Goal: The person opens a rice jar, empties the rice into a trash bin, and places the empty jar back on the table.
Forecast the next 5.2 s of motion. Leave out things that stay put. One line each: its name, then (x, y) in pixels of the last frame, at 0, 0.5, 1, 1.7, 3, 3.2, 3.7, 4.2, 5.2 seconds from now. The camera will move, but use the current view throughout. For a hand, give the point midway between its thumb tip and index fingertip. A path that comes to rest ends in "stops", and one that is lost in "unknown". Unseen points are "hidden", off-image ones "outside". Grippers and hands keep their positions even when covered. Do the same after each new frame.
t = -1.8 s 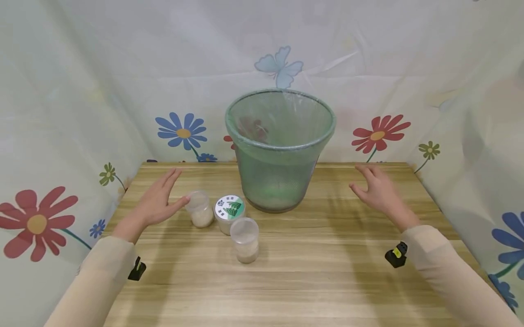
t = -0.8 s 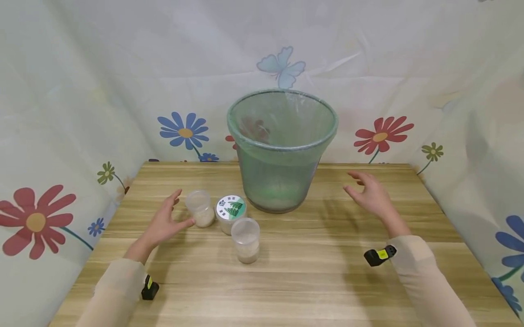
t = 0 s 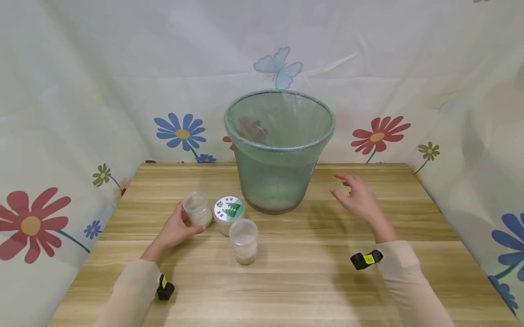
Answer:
clear plastic rice jar: (198, 212) (198, 211) (197, 212) (189, 206) (210, 196) (215, 194) (229, 194) (245, 198) (262, 203)
clear plastic jar lid: (195, 202) (195, 201) (193, 202) (188, 196) (216, 184) (222, 181) (239, 183) (257, 188) (277, 196)
left hand: (204, 211) (206, 211) (204, 211) (196, 206) (216, 197) (222, 195) (235, 195) (251, 198) (267, 203)
right hand: (335, 183) (328, 185) (325, 188) (321, 193) (314, 192) (312, 192) (307, 190) (298, 187) (281, 190)

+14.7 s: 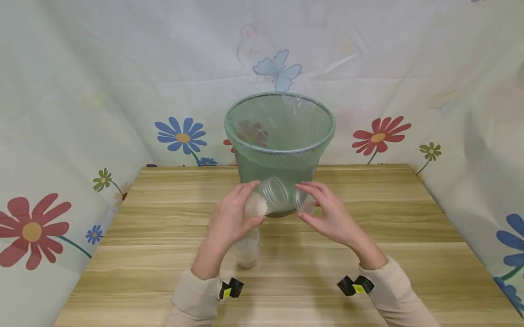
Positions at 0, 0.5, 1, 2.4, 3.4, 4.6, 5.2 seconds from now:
clear plastic rice jar: (265, 198) (267, 199) (268, 200) (268, 203) (267, 205) (263, 202) (244, 197)
clear plastic jar lid: (305, 201) (306, 210) (310, 215) (311, 206) (318, 201) stops
left hand: (266, 199) (268, 200) (269, 201) (268, 204) (267, 205) (263, 202) (245, 198)
right hand: (301, 200) (302, 207) (306, 211) (312, 204) (320, 198) (323, 193) (330, 189)

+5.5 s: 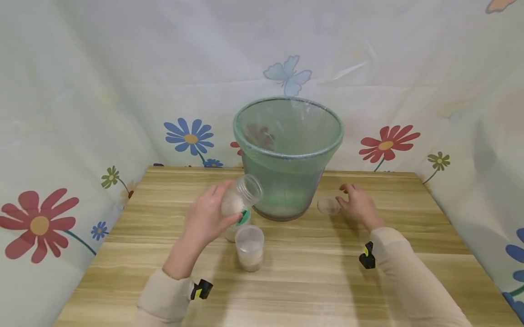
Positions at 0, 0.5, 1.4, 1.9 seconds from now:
clear plastic rice jar: (241, 196) (226, 187) (200, 171) (190, 156)
left hand: (241, 197) (227, 190) (199, 174) (191, 159)
right hand: (340, 193) (349, 187) (359, 158) (360, 144)

